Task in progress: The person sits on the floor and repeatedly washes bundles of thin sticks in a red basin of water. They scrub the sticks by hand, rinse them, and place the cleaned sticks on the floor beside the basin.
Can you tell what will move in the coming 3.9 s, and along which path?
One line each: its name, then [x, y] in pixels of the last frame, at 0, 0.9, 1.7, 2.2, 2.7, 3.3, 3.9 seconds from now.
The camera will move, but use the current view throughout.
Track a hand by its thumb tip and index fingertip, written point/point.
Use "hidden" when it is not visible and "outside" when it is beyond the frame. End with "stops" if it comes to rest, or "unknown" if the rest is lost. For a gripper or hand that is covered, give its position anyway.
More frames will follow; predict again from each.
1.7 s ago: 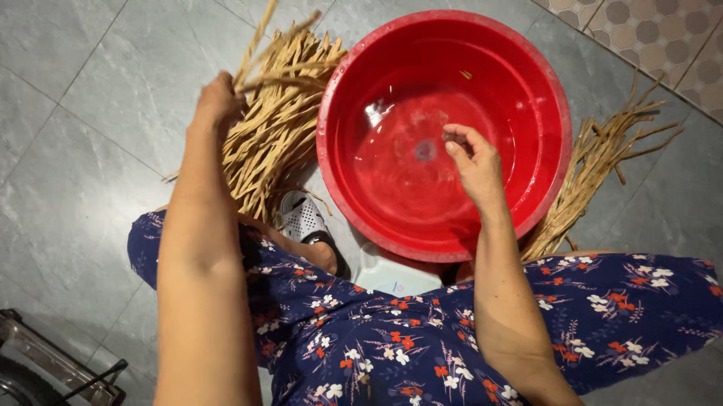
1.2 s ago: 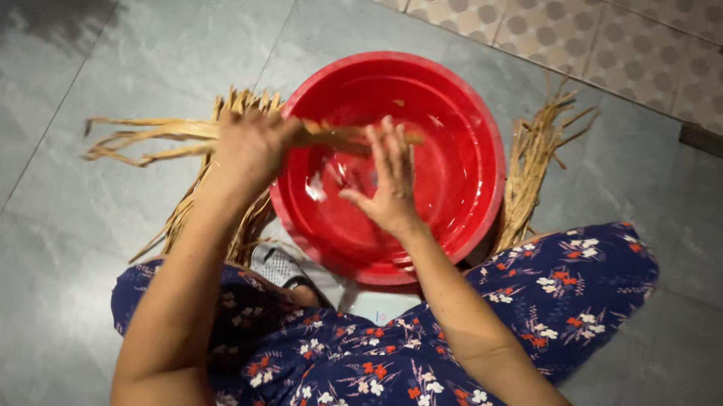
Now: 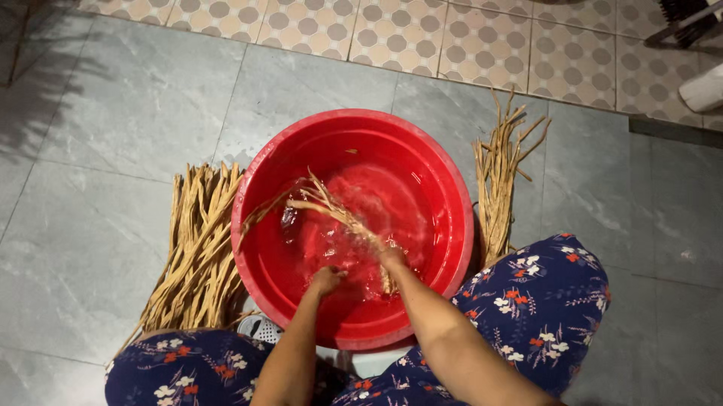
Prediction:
bundle of thin tan sticks: [345, 220] [351, 207] [342, 204] [365, 211] [320, 225] [323, 219] [378, 206]
left hand: [352, 267]/[345, 266] [340, 215]/[365, 221] [337, 215]/[360, 220] [365, 225]/[373, 229] [325, 214]/[346, 211] [319, 213]/[345, 210] [376, 235]/[381, 235]
right hand: [377, 250]/[377, 248] [348, 226]/[348, 215] [343, 224]/[346, 219] [373, 207]/[364, 208] [327, 231]/[331, 218] [330, 232]/[329, 209] [375, 198]/[368, 190]

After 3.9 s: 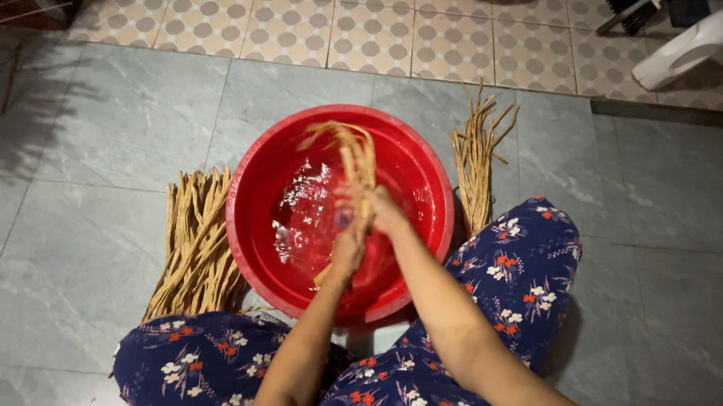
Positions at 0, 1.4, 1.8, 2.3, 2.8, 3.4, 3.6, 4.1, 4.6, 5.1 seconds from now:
bundle of thin tan sticks: [361, 194] [342, 203] [375, 204] [348, 218] [333, 216] [372, 224] [344, 235] [343, 237] [351, 229] [349, 200]
left hand: [362, 221]/[367, 222] [342, 206]/[356, 211] [364, 216]/[381, 223] [339, 204]/[355, 200] [323, 194]/[348, 189] [363, 211]/[380, 239] [315, 205]/[345, 196] [325, 204]/[347, 203] [342, 193]/[364, 219] [278, 188]/[301, 178]
right hand: [358, 187]/[351, 181] [349, 190]/[347, 185] [364, 181]/[361, 182] [343, 200]/[345, 183] [328, 209]/[325, 191] [364, 169]/[350, 172] [318, 210]/[324, 193] [328, 209]/[323, 196] [354, 195]/[348, 194] [334, 212]/[333, 211]

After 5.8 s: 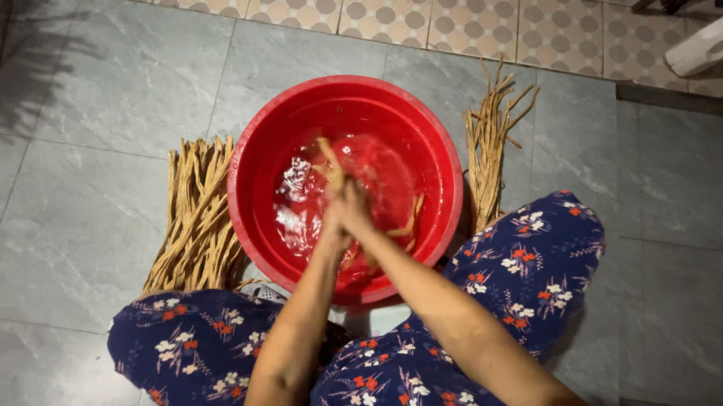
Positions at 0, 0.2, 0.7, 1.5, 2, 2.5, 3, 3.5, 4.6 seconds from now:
bundle of thin tan sticks: [348, 203] [339, 198] [322, 195] [330, 176] [319, 179] [310, 175] [295, 177] [329, 168] [319, 181]
left hand: [332, 189]/[360, 190] [327, 188]/[352, 190] [300, 167]/[324, 179] [334, 185]/[355, 189] [331, 191]/[348, 177] [321, 174]/[321, 172] [316, 179]/[310, 174] [361, 202]/[358, 196] [326, 195]/[342, 196]
right hand: [331, 189]/[339, 180] [327, 198]/[328, 184] [324, 215]/[319, 205] [341, 190]/[344, 183] [330, 200]/[334, 177] [371, 188]/[359, 192] [380, 187]/[355, 190] [356, 189]/[343, 187] [330, 209]/[333, 191]

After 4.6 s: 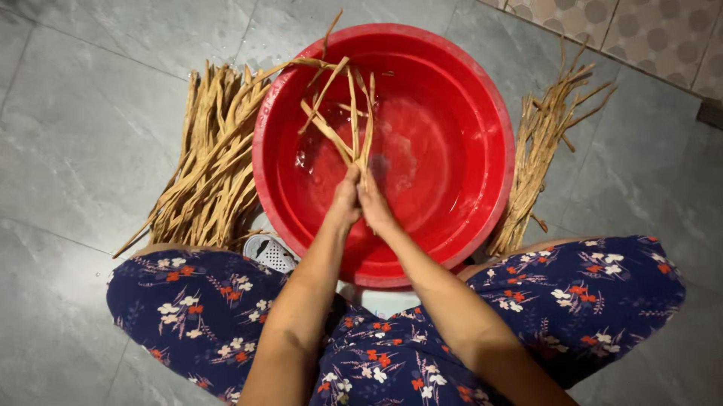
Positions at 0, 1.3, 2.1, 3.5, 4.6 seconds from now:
bundle of thin tan sticks: [350, 141] [352, 160] [617, 135] hidden hidden
left hand: [354, 158]/[371, 162] [349, 166]/[358, 171] [288, 48]/[297, 32] [219, 187]/[195, 164] [122, 86]/[138, 87]
right hand: [358, 175]/[363, 155] [375, 223]/[371, 216] [620, 143]/[611, 134] [407, 177]/[401, 158] [314, 177]/[330, 108]

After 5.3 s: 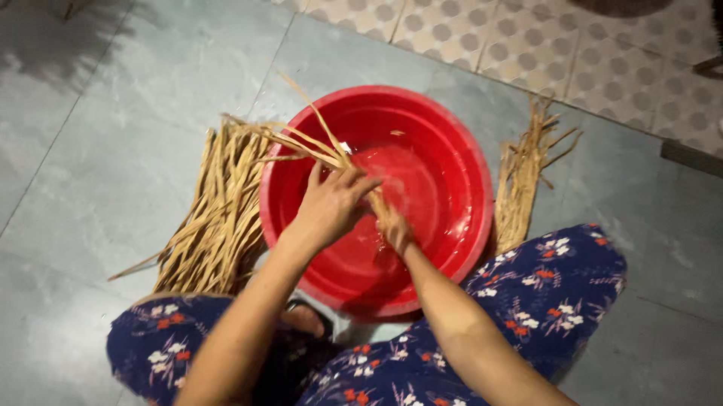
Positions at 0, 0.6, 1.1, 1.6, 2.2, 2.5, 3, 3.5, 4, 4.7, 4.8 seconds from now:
bundle of thin tan sticks: [342, 167] [350, 188] [357, 189] [355, 191] [350, 173] [379, 179] [368, 176] [351, 174] [327, 165] [366, 178] [385, 195]
left hand: [364, 205]/[376, 177] [357, 249]/[344, 233] [368, 250]/[359, 239] [351, 211]/[376, 222] [343, 192]/[366, 198] [371, 204]/[391, 211] [371, 199]/[388, 208] [367, 194]/[368, 192] [338, 175]/[338, 176] [371, 210]/[372, 203] [392, 234]/[383, 221]
right hand: [376, 208]/[382, 193] [365, 236]/[371, 227] [371, 250]/[372, 247] [343, 221]/[345, 214] [344, 210]/[349, 189] [390, 190]/[387, 186] [376, 192]/[373, 187] [387, 201]/[365, 199] [354, 212]/[346, 220] [385, 186]/[377, 192] [379, 186]/[373, 193]

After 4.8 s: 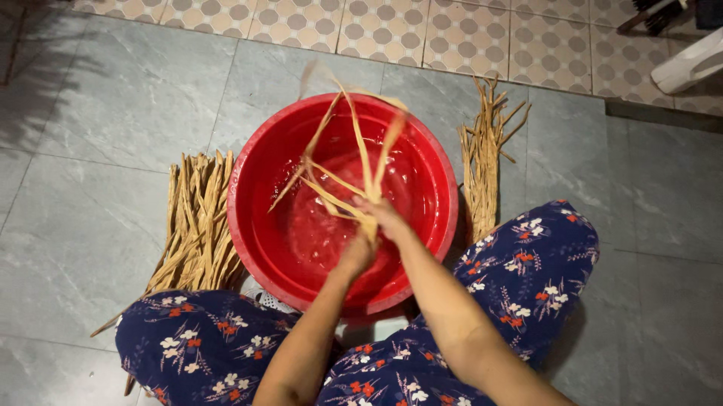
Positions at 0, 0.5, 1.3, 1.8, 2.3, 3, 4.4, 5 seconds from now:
bundle of thin tan sticks: [365, 201] [331, 200] [344, 198] [378, 191] [330, 216] [340, 210] [345, 226] [342, 222]
left hand: [379, 238]/[368, 227] [313, 199]/[346, 201] [341, 203]/[363, 209] [387, 238]/[381, 235] [310, 198]/[342, 196] [330, 206]/[355, 204] [332, 200]/[358, 201] [344, 202]/[359, 213]
right hand: [357, 193]/[353, 201] [326, 219]/[328, 220] [348, 202]/[345, 189] [378, 178]/[367, 178] [325, 210]/[322, 202] [342, 204]/[342, 190] [343, 202]/[345, 189] [357, 191]/[352, 185]

